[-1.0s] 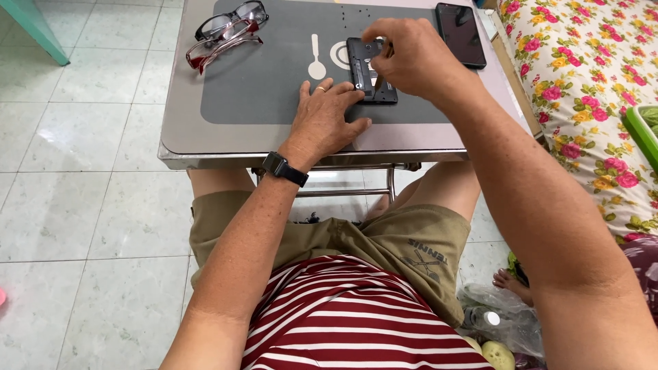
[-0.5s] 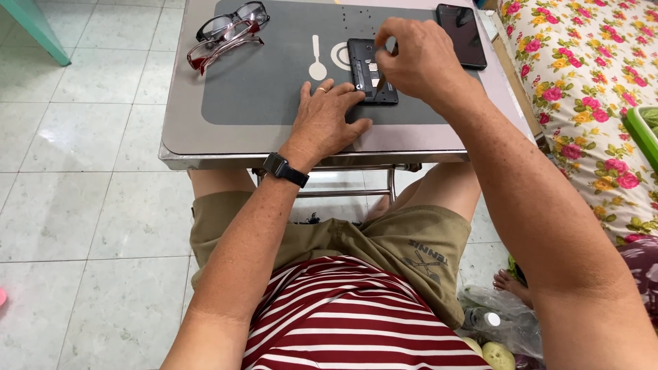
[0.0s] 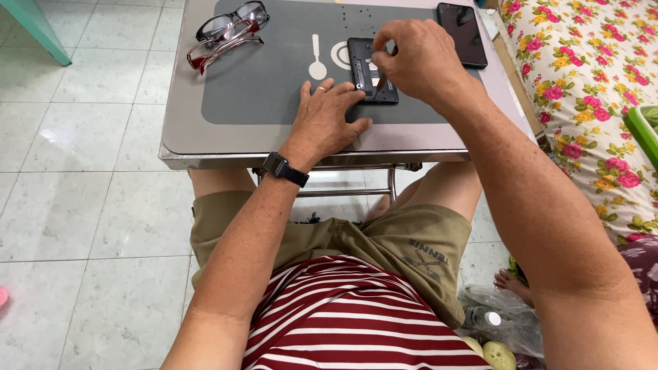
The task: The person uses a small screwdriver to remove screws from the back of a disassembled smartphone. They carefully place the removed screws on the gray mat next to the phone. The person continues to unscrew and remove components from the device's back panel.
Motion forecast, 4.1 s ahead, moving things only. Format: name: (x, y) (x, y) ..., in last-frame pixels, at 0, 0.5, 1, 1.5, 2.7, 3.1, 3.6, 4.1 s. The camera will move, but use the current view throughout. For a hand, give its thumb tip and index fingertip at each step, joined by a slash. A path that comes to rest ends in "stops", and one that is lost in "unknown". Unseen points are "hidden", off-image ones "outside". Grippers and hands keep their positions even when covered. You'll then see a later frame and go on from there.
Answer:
left hand: (368, 122)/(363, 97) (367, 122)/(363, 97) (367, 122)/(362, 98) (357, 115)/(363, 94) (351, 112)/(349, 99) (349, 109)/(350, 96) (346, 110)/(344, 99) (346, 111)/(345, 100)
right hand: (376, 53)/(376, 48) (386, 54)/(375, 32) (387, 54)/(377, 40) (388, 61)/(385, 49) (397, 76)/(380, 62) (396, 76)/(380, 58) (394, 80)/(389, 59) (398, 74)/(380, 59)

